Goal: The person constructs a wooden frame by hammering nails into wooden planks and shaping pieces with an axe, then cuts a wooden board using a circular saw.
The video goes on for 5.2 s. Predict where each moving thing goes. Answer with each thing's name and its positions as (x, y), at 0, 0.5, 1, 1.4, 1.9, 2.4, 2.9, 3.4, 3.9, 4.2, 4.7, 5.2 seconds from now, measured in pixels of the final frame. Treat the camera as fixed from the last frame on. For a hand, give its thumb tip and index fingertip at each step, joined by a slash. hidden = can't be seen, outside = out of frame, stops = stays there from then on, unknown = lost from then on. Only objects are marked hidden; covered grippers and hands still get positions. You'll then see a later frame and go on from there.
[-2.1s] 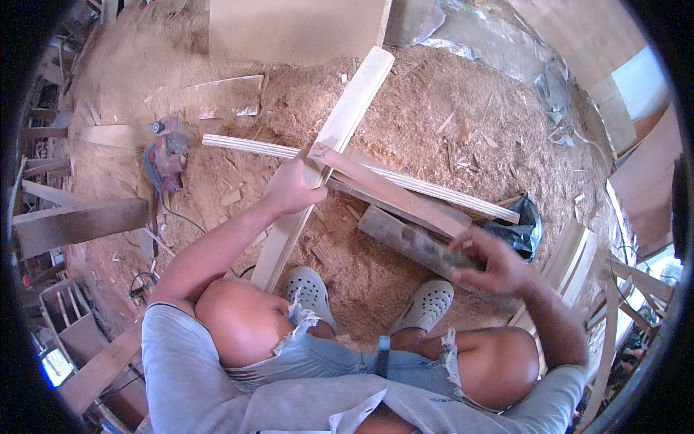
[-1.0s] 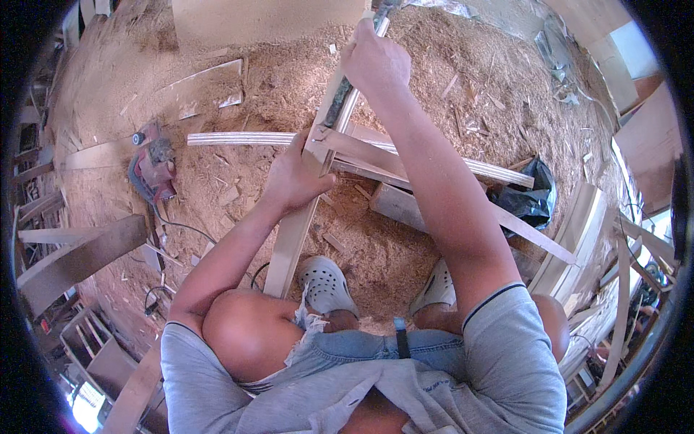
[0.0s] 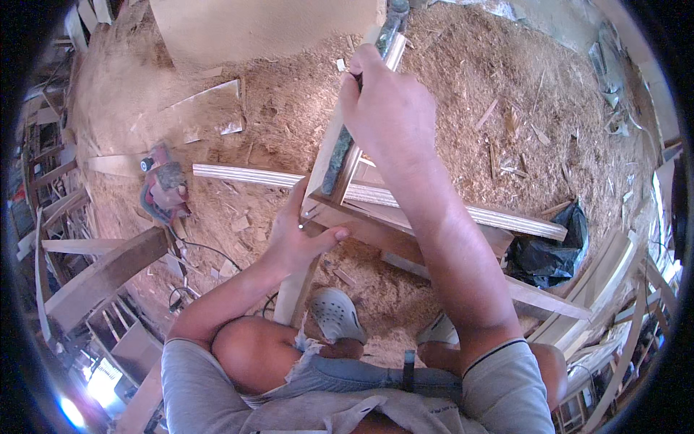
metal hammer with a worn green handle: (365, 98) (362, 101) (353, 100) (351, 97) (345, 95) (341, 95) (340, 94) (341, 96) (341, 96) (343, 93) (342, 95) (342, 100)
thin reddish-brown wooden slat: (477, 267) (440, 262) (440, 263) (442, 266) (439, 263) (434, 261) (434, 261) (432, 259) (434, 259) (437, 261) stops
left hand: (347, 231)/(318, 178) (344, 236)/(315, 178) (347, 241)/(318, 179) (339, 232)/(312, 168) (332, 232)/(307, 166) (318, 226)/(299, 194) (317, 224)/(304, 201) (329, 236)/(302, 202) (333, 227)/(307, 163) (331, 229)/(311, 170) (335, 230)/(313, 167) (338, 233)/(314, 166)
right hand: (352, 82)/(363, 79) (346, 80)/(358, 88) (334, 91)/(347, 102) (327, 93)/(349, 103) (317, 92)/(337, 101) (312, 92)/(335, 100) (314, 93)/(333, 99) (315, 92)/(334, 99) (315, 90)/(337, 100) (319, 89)/(339, 100) (318, 94)/(339, 101) (319, 95)/(342, 103)

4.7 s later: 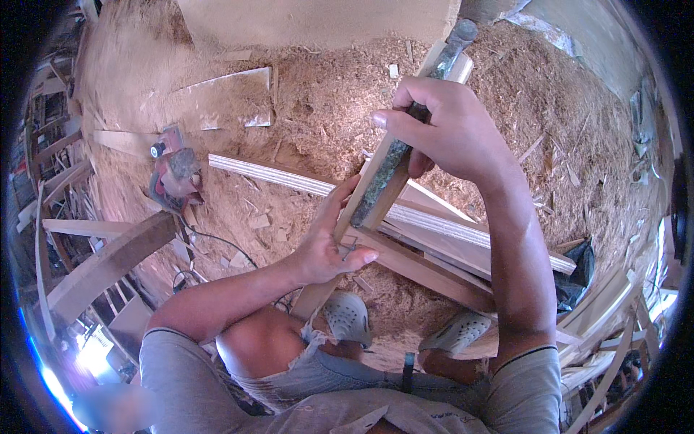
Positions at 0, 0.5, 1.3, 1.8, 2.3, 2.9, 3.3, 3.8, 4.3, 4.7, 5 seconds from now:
metal hammer with a worn green handle: (410, 122) (409, 127) (487, 151) (400, 250) (403, 249) (443, 279) (480, 285) (396, 222) (581, 255) (413, 271) (408, 261)
thin reddish-brown wooden slat: (468, 293) (471, 298) (471, 278) (459, 267) (456, 265) (461, 271) (464, 274) (458, 269) (465, 266) (463, 258) (458, 251)
left hand: (374, 256)/(353, 180) (376, 258)/(354, 180) (381, 232)/(356, 167) (385, 230)/(362, 163) (384, 227)/(360, 160) (382, 231)/(362, 166) (384, 233)/(364, 166) (378, 225)/(353, 164) (383, 250)/(341, 160) (376, 226)/(347, 157) (377, 223)/(347, 157)
right hand: (384, 116)/(404, 126) (383, 117)/(406, 129) (489, 194)/(482, 156) (450, 285)/(444, 257) (462, 283)/(464, 253) (464, 303)/(457, 317) (481, 305)/(484, 325) (469, 265)/(451, 233) (471, 294)/(466, 287) (470, 304)/(473, 319) (461, 296)/(448, 293)

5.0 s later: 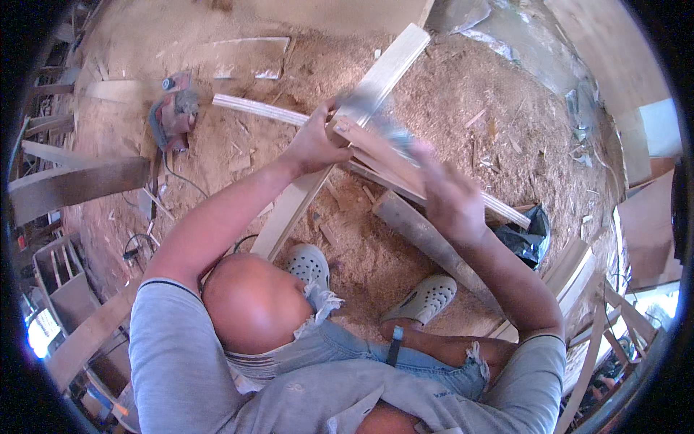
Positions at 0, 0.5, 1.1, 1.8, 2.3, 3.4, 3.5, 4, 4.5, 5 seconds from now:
metal hammer with a worn green handle: (385, 128) (430, 42) (374, 67) (376, 66) (393, 58) (414, 153) (416, 162) (403, 232) (387, 238) (387, 238)
thin reddish-brown wooden slat: (419, 184) (434, 210) (421, 218) (430, 210) (431, 209) (430, 196) (427, 196) (465, 225) (429, 195) (417, 185)
left hand: (351, 155)/(335, 102) (342, 159)/(329, 113) (335, 164)/(328, 121) (345, 165)/(336, 124) (345, 160)/(331, 120) (344, 135)/(335, 127) (344, 133)/(338, 129) (331, 126)/(331, 123) (339, 128)/(346, 121) (346, 138)/(342, 130)
right hand: (427, 180)/(418, 139) (424, 79)/(426, 74) (351, 76)/(365, 78) (352, 82)/(361, 85) (369, 76)/(378, 70) (441, 194)/(447, 168) (441, 203)/(448, 179) (432, 259)/(422, 234) (419, 204)/(433, 168) (427, 208)/(435, 182)

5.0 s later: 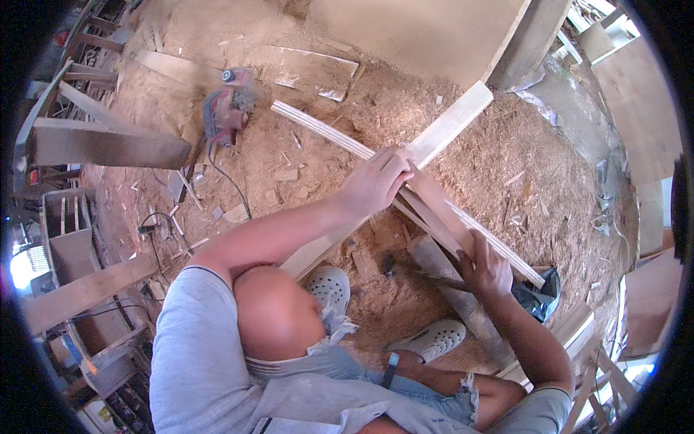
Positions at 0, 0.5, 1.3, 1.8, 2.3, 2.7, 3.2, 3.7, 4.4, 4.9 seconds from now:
thin reddish-brown wooden slat: (461, 233) (470, 262) hidden hidden hidden hidden hidden hidden (468, 250) (468, 250)
left hand: (408, 176)/(407, 168) (395, 200)/(380, 189) outside outside outside (123, 410)/(125, 409) (86, 348)/(83, 343) (93, 373)/(90, 372) unknown
right hand: (463, 255)/(475, 232) (450, 261)/(461, 234) outside (159, 414)/(163, 409) (116, 418)/(116, 411) (100, 402)/(100, 396) (109, 401)/(110, 396) (94, 394)/(95, 389) unknown

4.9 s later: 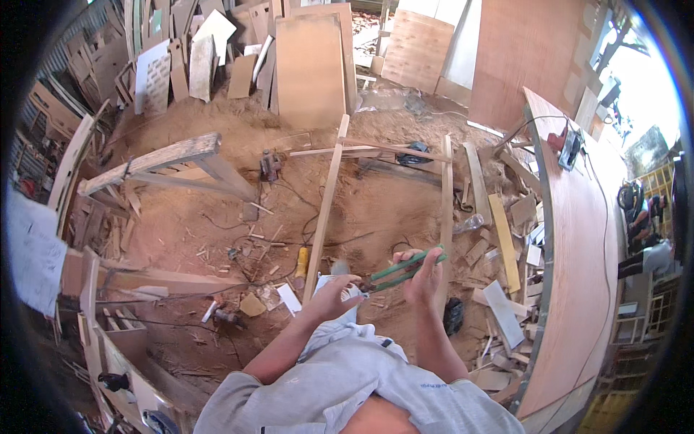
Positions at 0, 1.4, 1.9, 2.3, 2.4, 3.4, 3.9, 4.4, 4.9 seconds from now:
green-handled pincers: (399, 270) (346, 110) (338, 118) (338, 122) (339, 122) (343, 123) (352, 127) (356, 130) (360, 127)
left hand: (362, 300)/(359, 279) (339, 172)/(326, 169) (339, 170)/(328, 171) (338, 170)/(327, 172) (341, 167)/(330, 170) (341, 159)/(331, 160) (345, 145)/(340, 142) (346, 145)/(346, 145) (336, 148)/(335, 147)
right hand: (438, 249)/(413, 254) (356, 111)/(353, 113) (342, 118)/(339, 121) (342, 117)/(337, 119) (343, 117)/(339, 119) (340, 107)/(344, 112) (360, 105)/(357, 112) (366, 110)/(360, 115) (367, 126)/(368, 125)

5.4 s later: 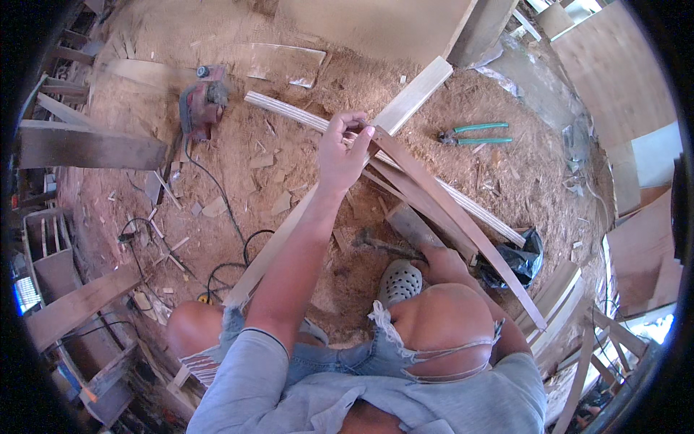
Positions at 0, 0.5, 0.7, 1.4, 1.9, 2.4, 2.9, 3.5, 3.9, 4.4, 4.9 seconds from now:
metal hammer with a worn green handle: (393, 248) (461, 148) (430, 149) (410, 156) (428, 148) (413, 157) (440, 146) (416, 157) (418, 157) (476, 156) (512, 202)
small metal nail: (367, 126) (374, 129) (374, 130) (376, 135) (378, 133) (376, 137) (375, 135) hidden hidden hidden hidden
left hand: (369, 129)/(366, 123) (373, 132)/(368, 126) (373, 133)/(371, 128) (374, 136)/(373, 131) (374, 136)/(374, 133) (378, 136)/(376, 133) (370, 140)/(367, 131) (368, 169)/(346, 151) stops
right hand: (422, 263)/(424, 250) (459, 199)/(461, 191) (446, 196)/(455, 183) (435, 197)/(443, 176) (442, 198)/(451, 175) (444, 198)/(455, 181) (441, 201)/(453, 181) (442, 195)/(450, 184) (436, 204)/(443, 188) (446, 204)/(459, 186) (460, 212)/(470, 197)

